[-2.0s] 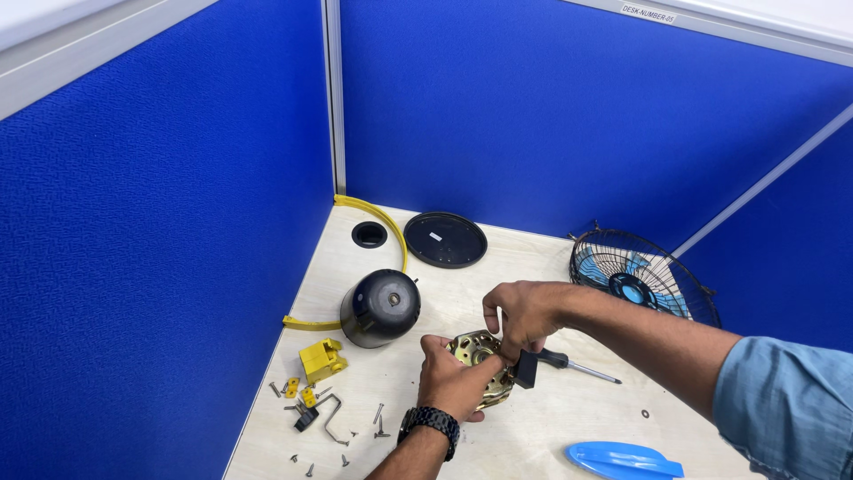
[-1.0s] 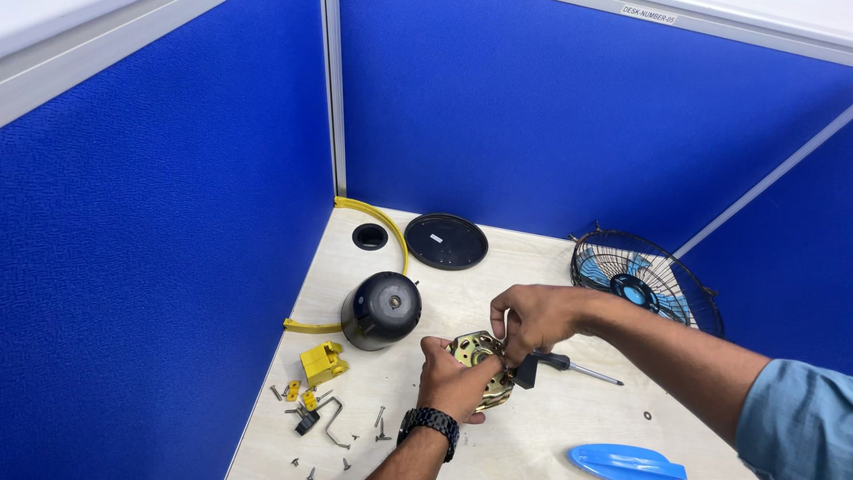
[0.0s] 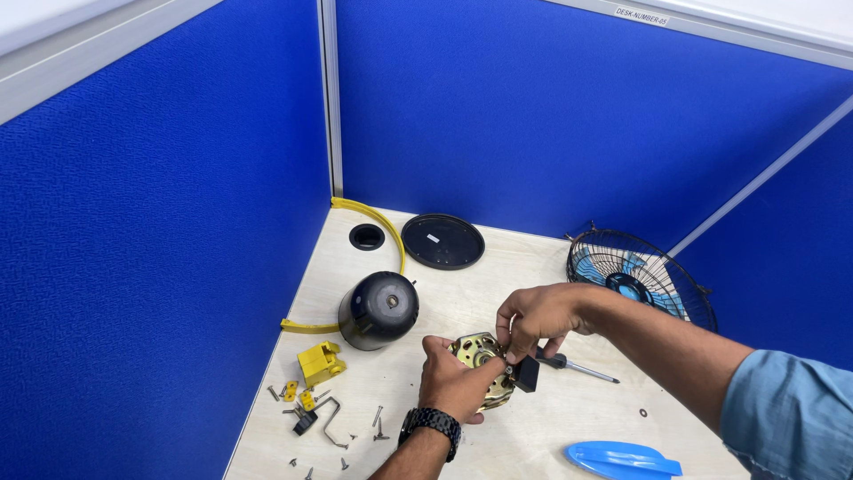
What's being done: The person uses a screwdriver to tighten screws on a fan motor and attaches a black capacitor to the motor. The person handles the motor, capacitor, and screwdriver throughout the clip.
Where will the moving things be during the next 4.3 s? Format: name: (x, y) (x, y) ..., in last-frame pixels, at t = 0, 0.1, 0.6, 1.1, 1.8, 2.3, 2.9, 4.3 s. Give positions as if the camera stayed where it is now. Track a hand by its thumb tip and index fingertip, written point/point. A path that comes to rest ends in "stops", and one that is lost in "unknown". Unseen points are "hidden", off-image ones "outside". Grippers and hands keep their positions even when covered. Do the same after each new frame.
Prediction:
black capacitor with wires: (526, 373) (527, 373) (526, 385) (524, 375) (520, 362) (514, 361) (509, 358) (516, 365)
left hand: (506, 363)/(454, 350) (508, 362)/(455, 350) (509, 361)/(455, 350) (499, 351)/(448, 348) (498, 360)/(448, 347) (493, 356)/(442, 347) (488, 359)/(440, 348) (495, 363)/(447, 351)
right hand: (513, 364)/(508, 347) (515, 361)/(509, 350) (517, 372)/(524, 368) (508, 364)/(514, 357) (504, 341)/(500, 335) (507, 339)/(498, 337) (506, 391)/(511, 350) (516, 391)/(506, 348)

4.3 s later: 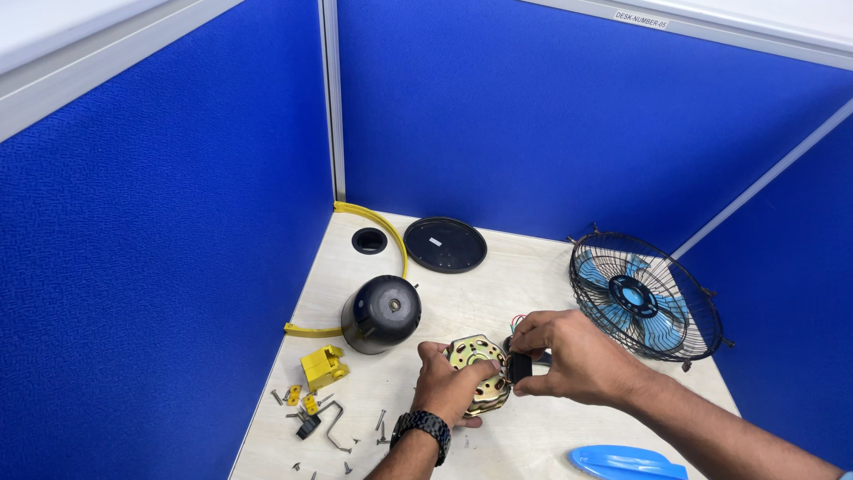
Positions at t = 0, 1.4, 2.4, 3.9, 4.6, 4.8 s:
right hand: (520, 392)/(510, 349) (526, 392)/(521, 356) (510, 361)/(496, 343) (517, 372)/(502, 341) (513, 368)/(513, 358) (511, 366)/(520, 357)

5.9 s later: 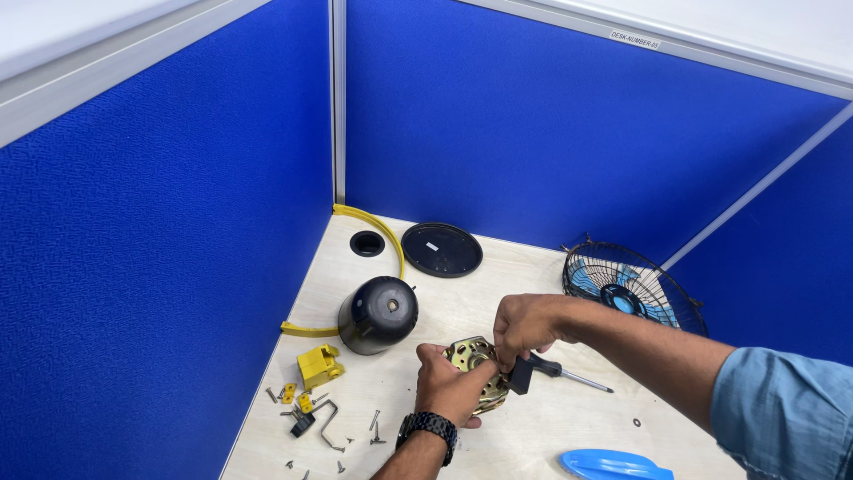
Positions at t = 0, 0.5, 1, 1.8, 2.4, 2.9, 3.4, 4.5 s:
right hand: (510, 368)/(512, 362) (509, 371)/(518, 364) (504, 364)/(509, 362) (497, 357)/(504, 361) (510, 386)/(507, 352) (517, 383)/(503, 354) (511, 383)/(492, 359) (512, 385)/(495, 362)

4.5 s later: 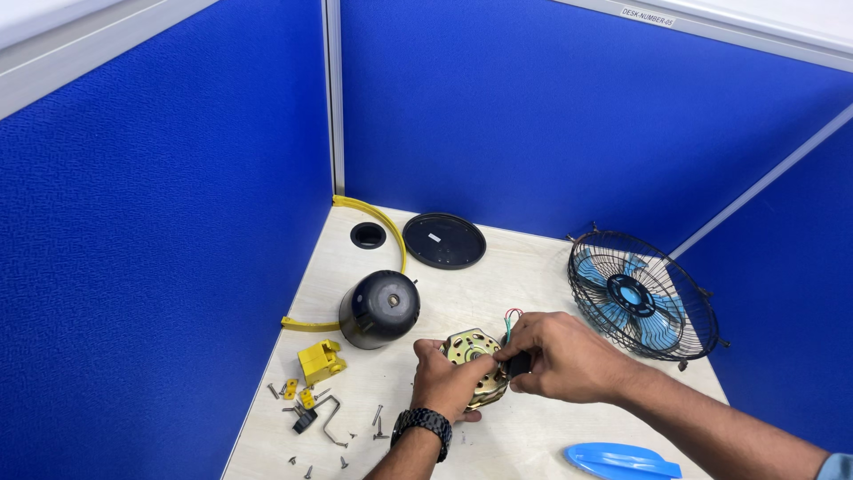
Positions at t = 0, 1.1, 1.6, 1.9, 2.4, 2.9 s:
right hand: (517, 383)/(500, 359) (513, 388)/(505, 353) (515, 383)/(502, 333) (520, 384)/(512, 355) (516, 386)/(502, 362) (519, 383)/(506, 358)

